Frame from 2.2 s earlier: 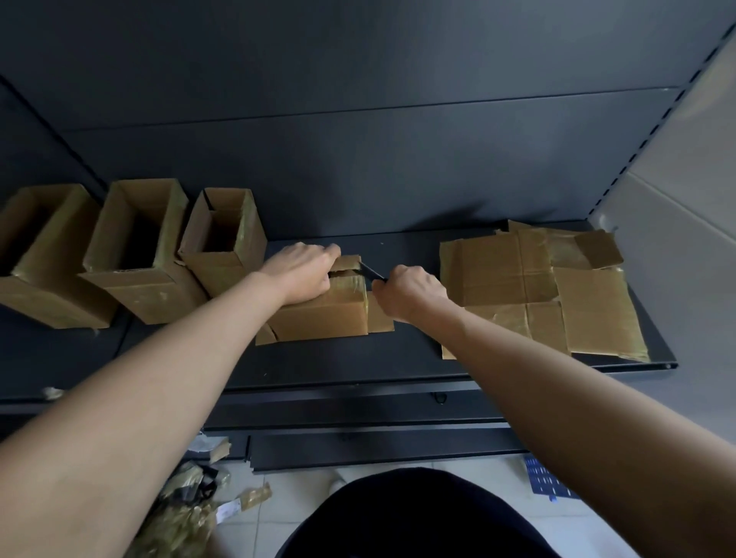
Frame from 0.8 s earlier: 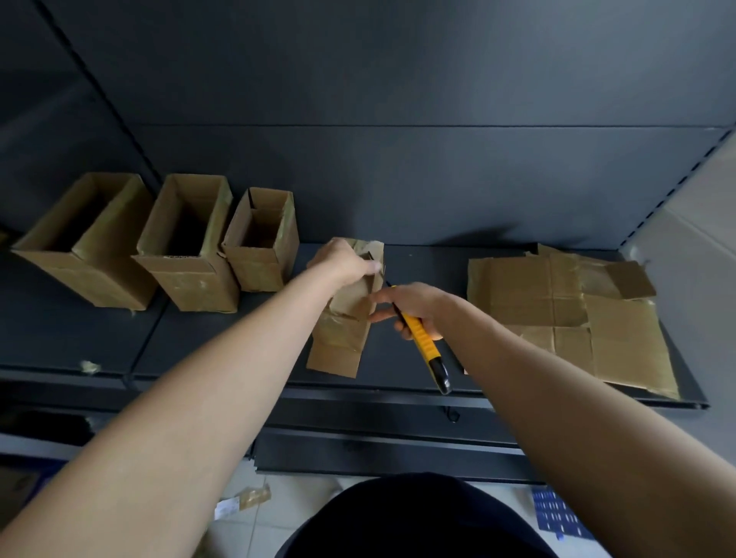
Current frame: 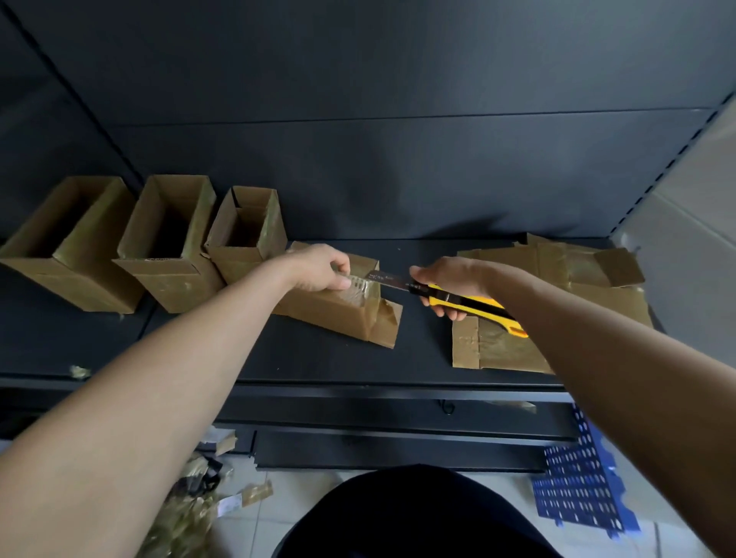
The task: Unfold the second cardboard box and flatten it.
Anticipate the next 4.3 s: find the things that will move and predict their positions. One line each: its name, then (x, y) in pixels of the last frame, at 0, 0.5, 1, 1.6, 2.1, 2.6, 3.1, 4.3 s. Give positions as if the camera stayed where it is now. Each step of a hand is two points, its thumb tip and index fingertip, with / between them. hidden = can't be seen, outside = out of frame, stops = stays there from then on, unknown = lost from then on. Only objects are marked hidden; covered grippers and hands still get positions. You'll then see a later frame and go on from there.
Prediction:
taped brown cardboard box with loose flaps: (337, 298) (355, 301) (357, 307) (347, 298) (338, 294) (337, 294) (337, 291) (327, 274)
yellow and black utility knife: (460, 303) (435, 288) (427, 296) (460, 303) (458, 342) (456, 325) (461, 331) (426, 329)
left hand: (352, 282)/(347, 284) (350, 298)/(347, 298) (356, 295)/(354, 296) (344, 283)/(344, 263) (350, 272)/(354, 247) (347, 271)/(352, 249) (349, 267)/(352, 249) (289, 256)/(237, 230)
right hand: (408, 266)/(425, 304) (391, 283)/(425, 297) (383, 290)/(414, 304) (407, 289)/(427, 300) (399, 314)/(411, 324) (401, 310)/(409, 320) (411, 286)/(416, 301) (355, 231)/(365, 260)

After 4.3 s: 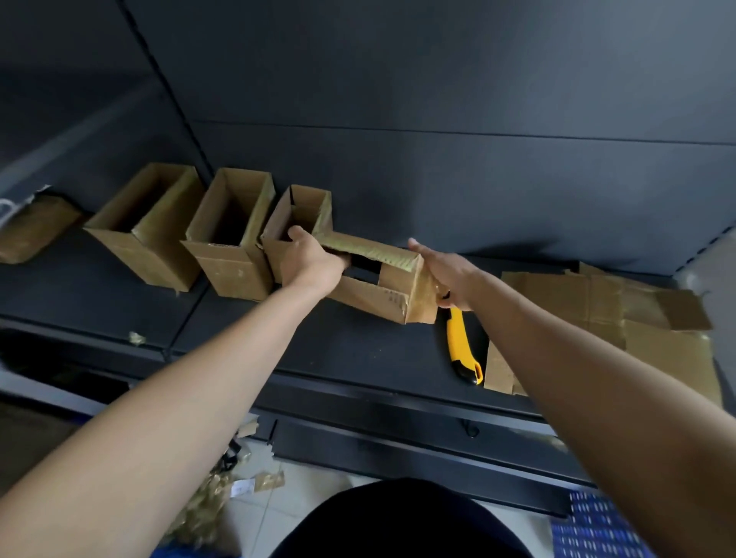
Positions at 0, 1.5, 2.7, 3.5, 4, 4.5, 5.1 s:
taped brown cardboard box with loose flaps: (371, 278) (478, 228) (541, 274) (558, 316) (563, 316) (584, 304) (589, 288)
left hand: (338, 257)/(293, 227) (403, 200)/(439, 226) (467, 211)/(506, 251) (516, 255)/(502, 268) (528, 261)/(528, 276) (522, 266)/(534, 282) (530, 270)/(538, 288)
right hand: (404, 240)/(409, 270) (522, 239)/(523, 230) (593, 289)/(582, 278) (617, 262)/(636, 273) (609, 267)/(592, 283) (636, 269)/(629, 272) (659, 256)/(641, 256)

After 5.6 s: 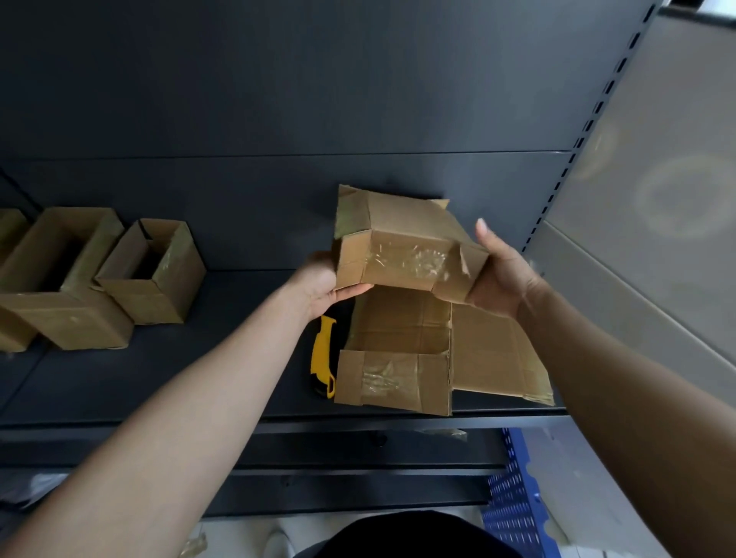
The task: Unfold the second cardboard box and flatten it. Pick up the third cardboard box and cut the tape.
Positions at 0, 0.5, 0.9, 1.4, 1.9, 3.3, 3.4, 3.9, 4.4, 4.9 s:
taped brown cardboard box with loose flaps: (406, 242) (395, 245) (394, 312) (364, 308) (203, 284) stops
small brown cardboard box: (152, 270) (152, 270) (152, 270) (152, 270) (145, 255) (235, 346) (237, 345) (242, 331) (234, 318) (238, 316)
yellow and black utility knife: (323, 356) (323, 356) (323, 356) (323, 356) (323, 356) (298, 334) (296, 328) (290, 319) (287, 303) (297, 283)
left hand: (352, 264)/(365, 258) (332, 225)/(365, 257) (370, 323)/(339, 315) (348, 311)/(329, 296) (162, 270)/(146, 247) (247, 333)/(236, 308) (254, 337)/(241, 301) (233, 317)/(221, 283) (244, 312)/(230, 270) (227, 319)/(232, 262)
right hand: (468, 219)/(435, 242) (414, 270)/(435, 273) (428, 315)/(451, 295) (418, 259)/(423, 252) (239, 262)/(248, 262) (298, 318)/(300, 319) (292, 318)/(294, 316) (265, 295)/(274, 305) (248, 275)/(261, 292) (260, 260)/(272, 280)

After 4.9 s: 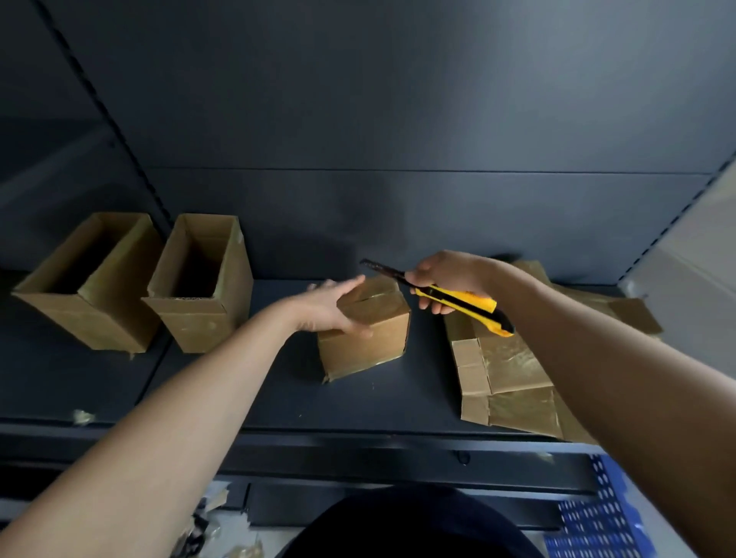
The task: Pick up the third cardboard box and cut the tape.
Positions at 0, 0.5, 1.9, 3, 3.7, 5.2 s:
small brown cardboard box: (365, 328) (364, 332) (337, 329) (359, 317) (389, 337) (391, 334)
yellow and black utility knife: (458, 300) (445, 267) (559, 269) (444, 297) (482, 272) (527, 331)
left hand: (372, 332)/(363, 274) (363, 345)/(357, 282) (299, 316)/(353, 279) (352, 338)/(347, 268) (366, 348)/(375, 289) (404, 333)/(403, 299)
right hand: (405, 275)/(413, 294) (396, 288)/(409, 289) (482, 290)/(499, 293) (399, 266)/(419, 299) (391, 292)/(440, 297) (466, 291)/(486, 324)

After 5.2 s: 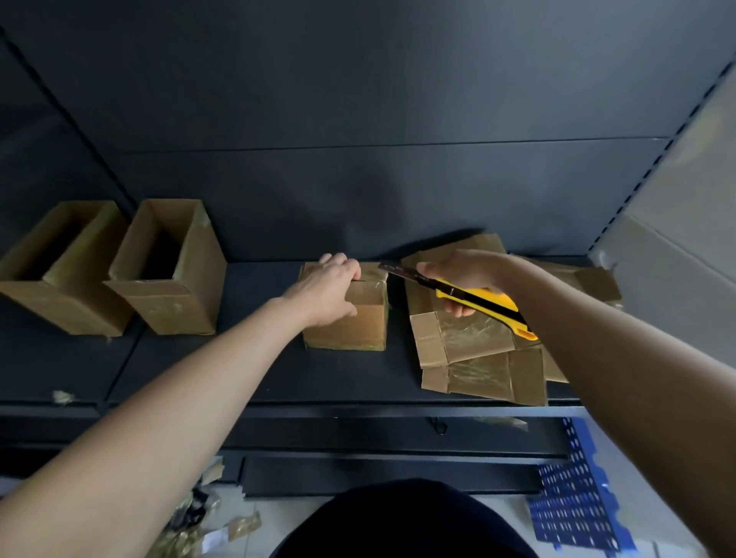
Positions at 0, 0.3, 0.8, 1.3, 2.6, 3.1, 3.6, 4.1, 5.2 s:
small brown cardboard box: (346, 308) (343, 312) (346, 318) (345, 318) (337, 307) (339, 306) (339, 303) (360, 292) (343, 304)
yellow and black utility knife: (474, 300) (467, 302) (455, 293) (487, 269) (408, 297) (387, 291) (386, 288) (471, 317) (398, 322)
left hand: (359, 306)/(359, 274) (359, 320)/(357, 283) (335, 321)/(352, 291) (330, 323)/(349, 291) (343, 313)/(352, 283) (345, 309)/(353, 269) (345, 304)/(355, 267) (345, 279)/(343, 292) (340, 255)/(324, 261)
right hand: (419, 263)/(439, 295) (414, 275)/(437, 306) (415, 279)/(447, 300) (397, 277)/(431, 297) (406, 294)/(428, 313) (387, 288)/(412, 292) (384, 288)/(405, 300) (417, 255)/(439, 289) (366, 290)/(367, 281)

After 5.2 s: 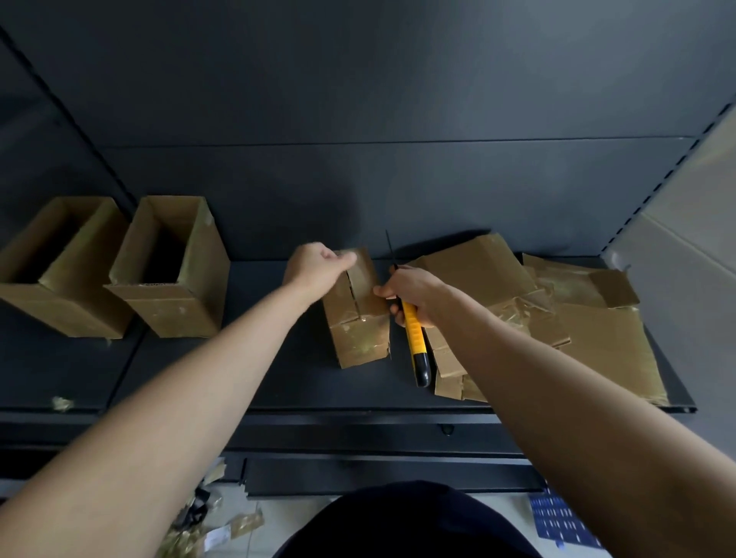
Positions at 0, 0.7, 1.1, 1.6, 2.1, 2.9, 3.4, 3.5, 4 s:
small brown cardboard box: (355, 308) (312, 299) (313, 306) (315, 314) (312, 310) (308, 313) stops
yellow and black utility knife: (413, 327) (425, 313) (434, 314) (403, 289) (439, 302) (424, 330) (433, 339) (422, 351) (379, 349)
left hand: (352, 257)/(335, 263) (300, 288)/(320, 258) (337, 303)/(326, 282) (330, 302)/(334, 294) (325, 271)/(327, 281) (324, 284)/(324, 277) (320, 277)/(322, 273) (311, 276)/(322, 266) (296, 289)/(261, 289)
right hand: (380, 294)/(380, 284) (394, 276)/(391, 286) (389, 277)/(392, 296) (392, 276)/(402, 295) (386, 293)/(392, 314) (376, 303)/(385, 305) (393, 296)/(401, 299) (384, 303)/(389, 306) (363, 243)/(363, 280)

